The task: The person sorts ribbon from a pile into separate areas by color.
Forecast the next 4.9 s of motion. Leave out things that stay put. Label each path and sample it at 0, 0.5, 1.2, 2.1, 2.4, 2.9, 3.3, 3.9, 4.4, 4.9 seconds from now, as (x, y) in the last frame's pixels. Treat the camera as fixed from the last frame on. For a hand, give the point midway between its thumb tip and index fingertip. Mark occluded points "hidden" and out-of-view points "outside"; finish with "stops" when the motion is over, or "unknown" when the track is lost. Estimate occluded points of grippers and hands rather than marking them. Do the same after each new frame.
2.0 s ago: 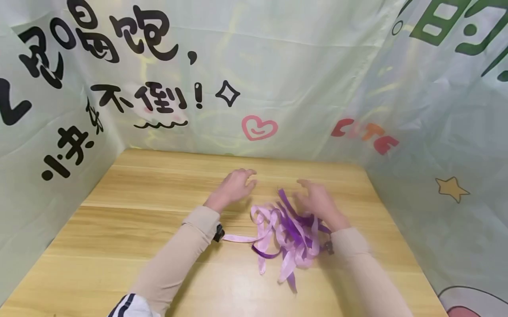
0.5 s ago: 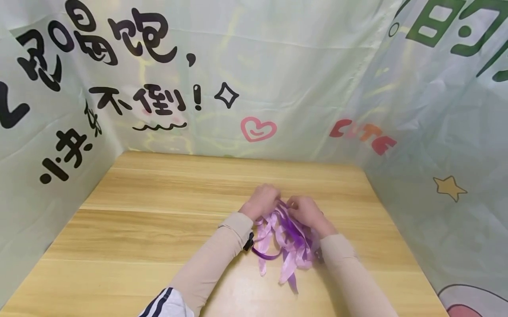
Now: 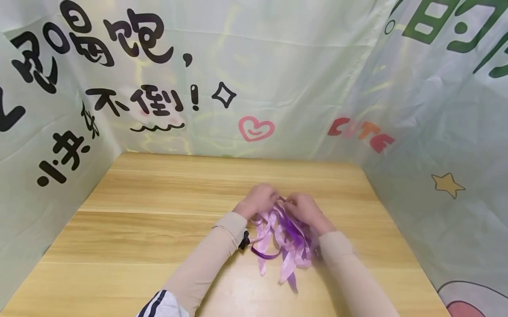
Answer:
dark purple ribbon: (291, 211) (285, 196) (280, 189) (273, 192) (267, 190) (257, 187) (252, 185) (243, 182) (241, 172) (243, 171)
left hand: (283, 199) (267, 192) (246, 187) (229, 181) (222, 181) (207, 179) (204, 179) (188, 176) (185, 177) (190, 171)
right hand: (290, 205) (295, 200) (294, 194) (291, 200) (293, 196) (295, 196) (297, 193) (302, 187) (301, 173) (302, 171)

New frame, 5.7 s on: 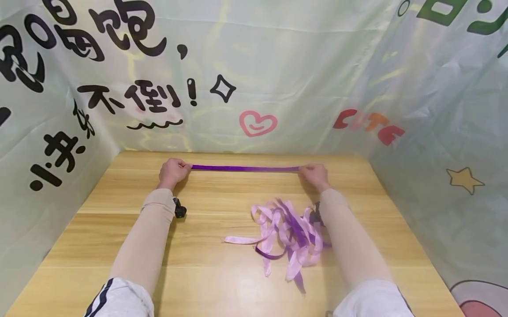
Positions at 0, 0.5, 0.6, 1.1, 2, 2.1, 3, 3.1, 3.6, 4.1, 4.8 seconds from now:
dark purple ribbon: (279, 255) (279, 255) (279, 255) (279, 255) (279, 255) (279, 255) (281, 255) (281, 256) (281, 256) (266, 199) (255, 192)
left hand: (192, 168) (191, 165) (191, 164) (184, 154) (237, 180) (244, 184) (287, 212) (286, 212) (285, 218) (265, 201) (239, 198)
right hand: (306, 168) (306, 169) (306, 169) (316, 166) (299, 189) (295, 192) (283, 217) (284, 218) (287, 216) (292, 200) (300, 193)

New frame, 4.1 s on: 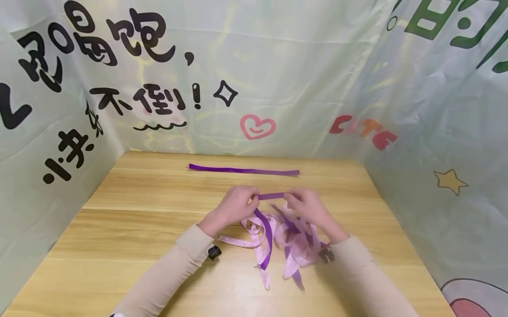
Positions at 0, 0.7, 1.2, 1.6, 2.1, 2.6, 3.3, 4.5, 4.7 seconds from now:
dark purple ribbon: (264, 197) (253, 190) (251, 186) (248, 182) (245, 177) stops
left hand: (263, 199) (238, 196) (216, 191) (208, 187) (198, 180) (197, 178) (202, 173) stops
right hand: (289, 199) (296, 192) (299, 189) (299, 187) (297, 180) (293, 178) stops

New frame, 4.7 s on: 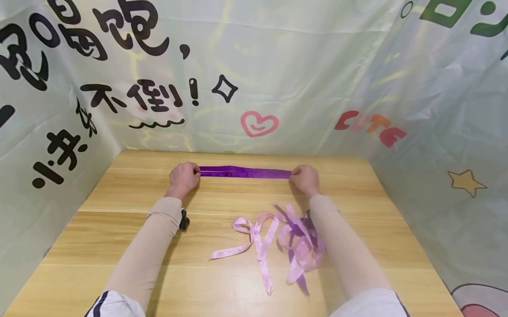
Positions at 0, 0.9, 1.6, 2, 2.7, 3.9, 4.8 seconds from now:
long dark purple ribbon: (298, 229) (298, 229) (298, 229) (296, 235) (294, 241) (276, 211) (260, 200)
left hand: (201, 174) (217, 170) (275, 203) (291, 215) (289, 231) (227, 207) (184, 196)
right hand: (296, 177) (301, 173) (298, 203) (290, 224) (290, 228) (291, 216) (307, 205)

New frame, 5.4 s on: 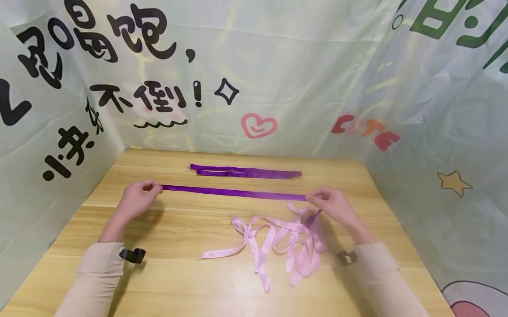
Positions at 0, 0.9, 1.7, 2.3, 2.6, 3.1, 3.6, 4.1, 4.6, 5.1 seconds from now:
long dark purple ribbon: (242, 194) (243, 182) (247, 180) stops
light pink ribbon: (278, 223) (278, 223) (278, 223) (278, 223) (278, 223) (278, 223) (278, 223) (265, 229) (253, 223) (248, 212)
left hand: (163, 190) (167, 182) (179, 178) (173, 171) (181, 175) (222, 198) (257, 219) (260, 235) (248, 225) (231, 216)
right hand: (312, 199) (323, 185) (323, 183) (330, 175) (323, 176) (301, 203) (279, 222) (273, 234) (267, 227) (276, 213)

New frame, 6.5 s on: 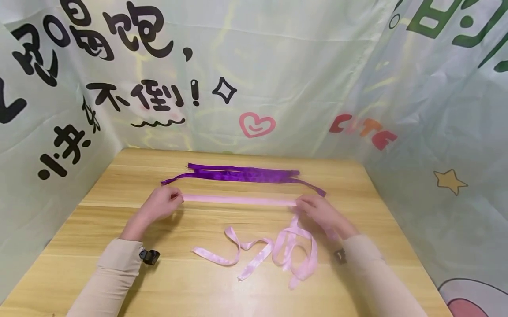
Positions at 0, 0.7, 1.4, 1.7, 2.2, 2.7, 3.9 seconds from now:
light pink ribbon: (240, 201) (241, 212) stops
light pink ribbon: (242, 245) (242, 245) (242, 245) (242, 245) (242, 245) (242, 245) (255, 244)
left hand: (184, 200) (184, 210) (184, 212) (183, 213) (199, 203) (246, 231) (230, 246)
right hand: (301, 205) (305, 219) (308, 218) (308, 217) (310, 205) (270, 234) (274, 249)

